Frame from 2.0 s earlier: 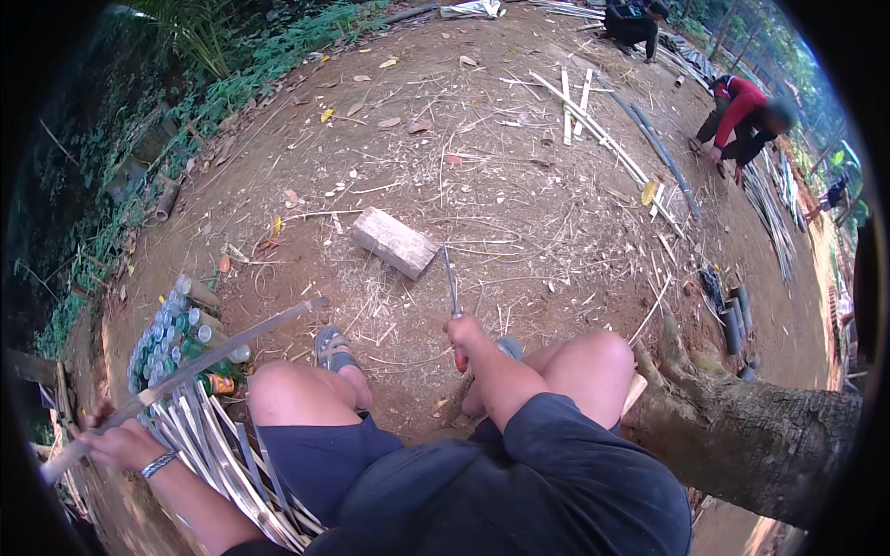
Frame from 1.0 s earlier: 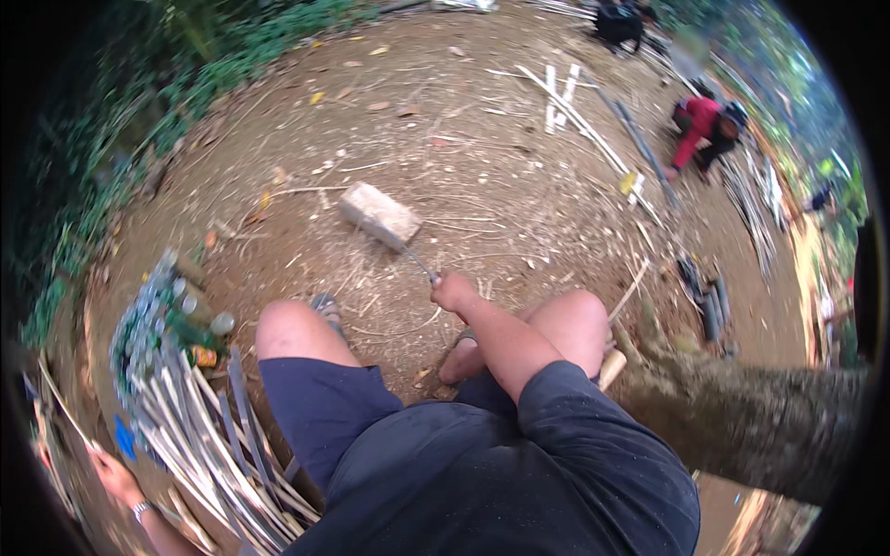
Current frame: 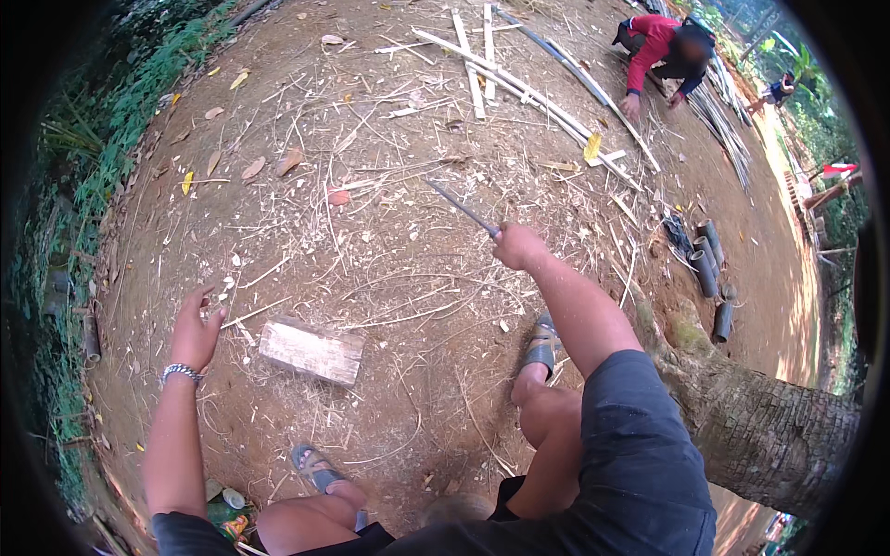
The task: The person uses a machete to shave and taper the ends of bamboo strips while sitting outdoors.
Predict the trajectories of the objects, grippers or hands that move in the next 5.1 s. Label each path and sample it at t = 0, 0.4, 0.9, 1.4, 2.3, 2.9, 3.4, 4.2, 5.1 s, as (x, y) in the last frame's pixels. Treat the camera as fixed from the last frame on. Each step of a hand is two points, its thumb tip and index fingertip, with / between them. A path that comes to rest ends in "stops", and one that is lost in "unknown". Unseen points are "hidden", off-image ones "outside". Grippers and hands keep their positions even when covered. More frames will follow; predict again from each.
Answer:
machete with orange handle: (480, 222) (623, 370) (666, 395) (613, 263) (580, 276) (648, 315) (631, 349) (283, 202) (609, 110)
dark-backed bamboo strip with node: (559, 120) (559, 120) (559, 120) (559, 120) (562, 137) (431, 107) (359, 229) (343, 194) (337, 183)
left hand: (217, 312)/(209, 291) (382, 477)/(373, 465) (583, 159)/(566, 164) (507, 136)/(496, 138) (486, 120)/(481, 117) (365, 194)/(357, 208) (340, 350)/(356, 350) (367, 352)/(364, 349) (195, 223)/(138, 309)
right hand: (497, 244)/(504, 239) (626, 395)/(628, 392) (663, 408)/(665, 411) (608, 277)/(614, 278) (569, 282)/(575, 288) (650, 338)/(651, 336) (641, 372)/(642, 370) (296, 253)/(317, 257) (608, 113)/(613, 125)

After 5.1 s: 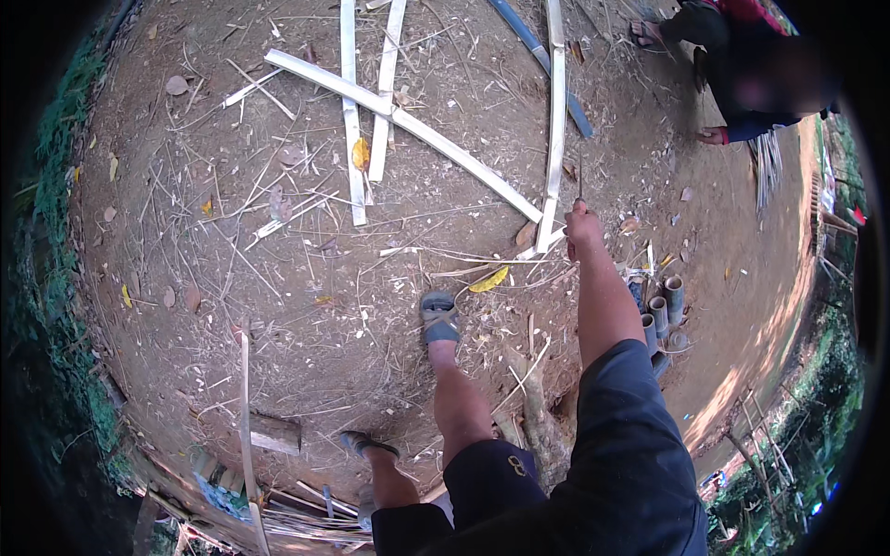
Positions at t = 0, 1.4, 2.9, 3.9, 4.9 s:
machete with orange handle: (580, 192) (392, 228) (397, 460) (395, 500) (424, 482)
dark-backed bamboo strip with node: (246, 445) (263, 448) outside outside outside
long pale bamboo strip: (406, 122) (348, 175) (273, 352) (273, 352) hidden
wide pale bamboo strip: (558, 118) (340, 103) (262, 334) hidden hidden
right hand: (573, 204)/(574, 218) (396, 254)/(404, 247) (410, 483)/(425, 469) (407, 522)/(417, 510) (427, 502)/(436, 494)

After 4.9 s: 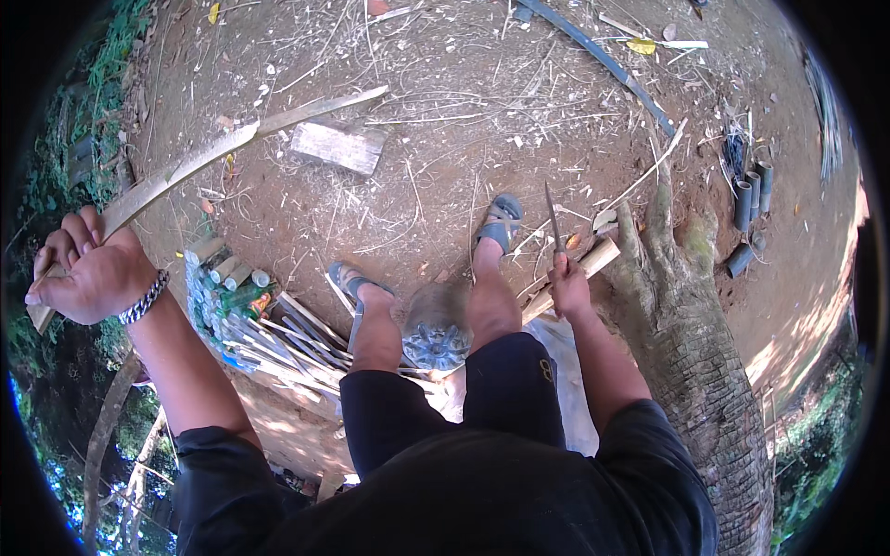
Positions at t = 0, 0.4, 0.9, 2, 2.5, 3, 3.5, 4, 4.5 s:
machete with orange handle: (555, 234) (487, 200) (418, 186) (417, 251) (370, 237) (316, 274) (282, 366) (301, 335) (303, 330)
dark-backed bamboo strip with node: (209, 156) (200, 243) (218, 226) (234, 350) (249, 359) (271, 387) (302, 412) (314, 421) (314, 417)
left hand: (33, 309)/(52, 258) (117, 376)/(121, 338) (139, 370)/(141, 361) (228, 490)/(212, 471) (234, 475)/(227, 457) (267, 480)/(254, 458) (304, 492)/(297, 472) (320, 500)/(311, 480) (318, 500)/(310, 479)
right hand: (552, 268)/(561, 265) (486, 219)/(479, 222) (409, 203)/(414, 204) (406, 264)/(411, 263) (372, 262)/(380, 250) (347, 301)/(350, 285) (333, 369)/(331, 358) (347, 348)/(346, 340) (345, 346)/(346, 337)

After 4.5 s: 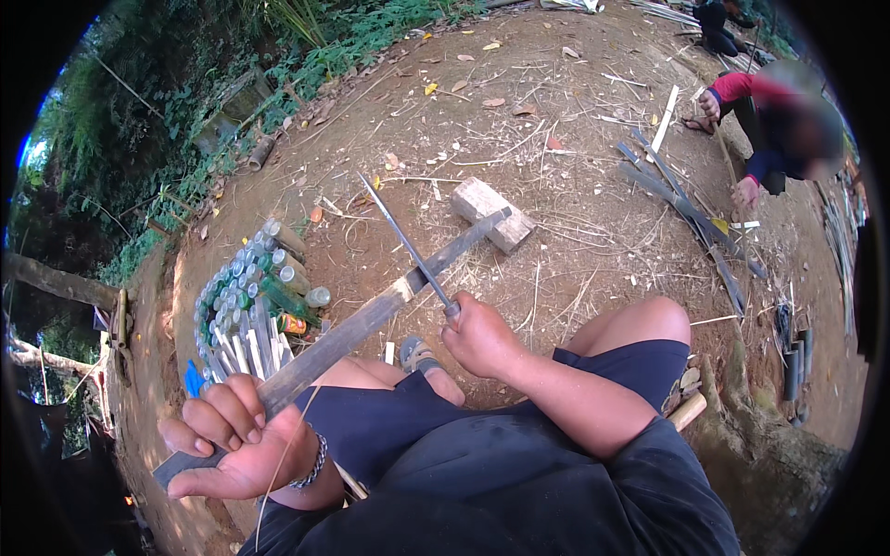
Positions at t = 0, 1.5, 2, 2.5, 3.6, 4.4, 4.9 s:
machete with orange handle: (417, 259) (461, 251) (469, 228) (464, 216) (490, 217) (488, 223) (517, 238)
dark-backed bamboo strip with node: (369, 320) (352, 282) (326, 261) (333, 274) (331, 285) (333, 286) (325, 276)
left hand: (172, 501)/(205, 448) (121, 429)/(164, 395) (89, 322)/(129, 313) (82, 295)/(115, 296) (66, 323)/(102, 312) (76, 341)/(115, 326) (91, 359)/(125, 326)
right hand: (447, 325)/(455, 314) (474, 295)/(481, 288) (485, 266)/(488, 258) (496, 244)/(495, 242) (508, 247)/(509, 241) (503, 249)/(505, 247) (521, 259)/(525, 257)

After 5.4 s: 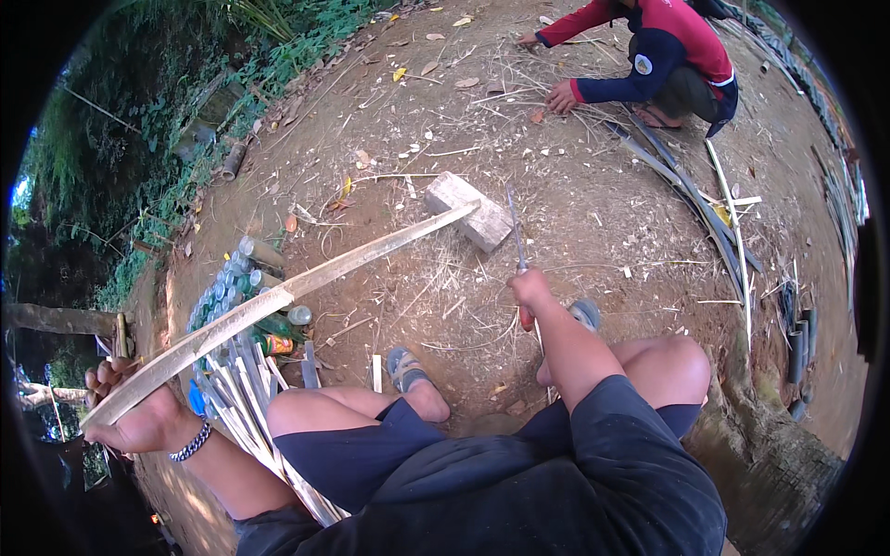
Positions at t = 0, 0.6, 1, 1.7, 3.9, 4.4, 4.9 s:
machete with orange handle: (520, 250) (367, 253) (368, 252) (399, 257) (496, 221) (421, 238) (326, 294)
dark-backed bamboo strip with node: (278, 296) (290, 301) (288, 299) (286, 312) (291, 284) (284, 304) (287, 325)
left hand: (88, 441)/(91, 391) (82, 469)/(105, 435) (78, 455)/(103, 428) (85, 483)/(110, 449) (60, 357)/(65, 376) (91, 455)/(102, 406) (113, 490)/(126, 437)
right hand: (510, 280)/(520, 276) (418, 295)/(422, 284) (416, 296)/(420, 287) (434, 304)/(436, 297) (518, 255)/(521, 256) (446, 285)/(449, 280) (392, 341)/(395, 329)

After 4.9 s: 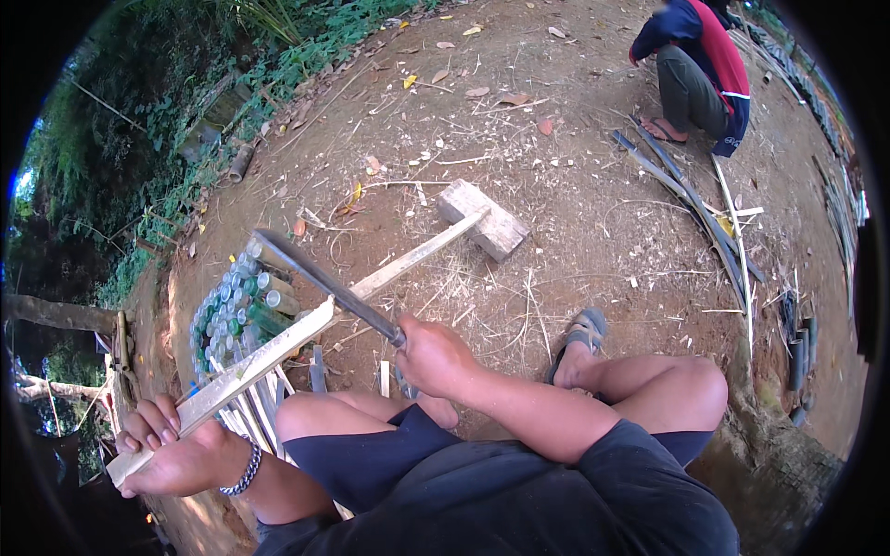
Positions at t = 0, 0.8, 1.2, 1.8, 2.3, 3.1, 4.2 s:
machete with orange handle: (345, 296) (366, 275) (431, 241) (440, 235) (393, 258) (422, 242) (485, 225)
dark-backed bamboo strip with node: (309, 325) (310, 305) (307, 295) (299, 291) (294, 283) (293, 296) (305, 280)
left hand: (117, 491)/(134, 436) (91, 466)/(114, 412) (71, 428)/(103, 393) (53, 366)/(76, 373) (55, 330)/(60, 362) (44, 406)/(74, 372) (64, 330)/(71, 354)
right hand: (410, 345)/(414, 333) (439, 317)/(438, 309) (472, 283)/(471, 278) (474, 279)/(473, 274) (463, 279)/(461, 273) (483, 263)/(484, 258) (503, 265)/(503, 261)

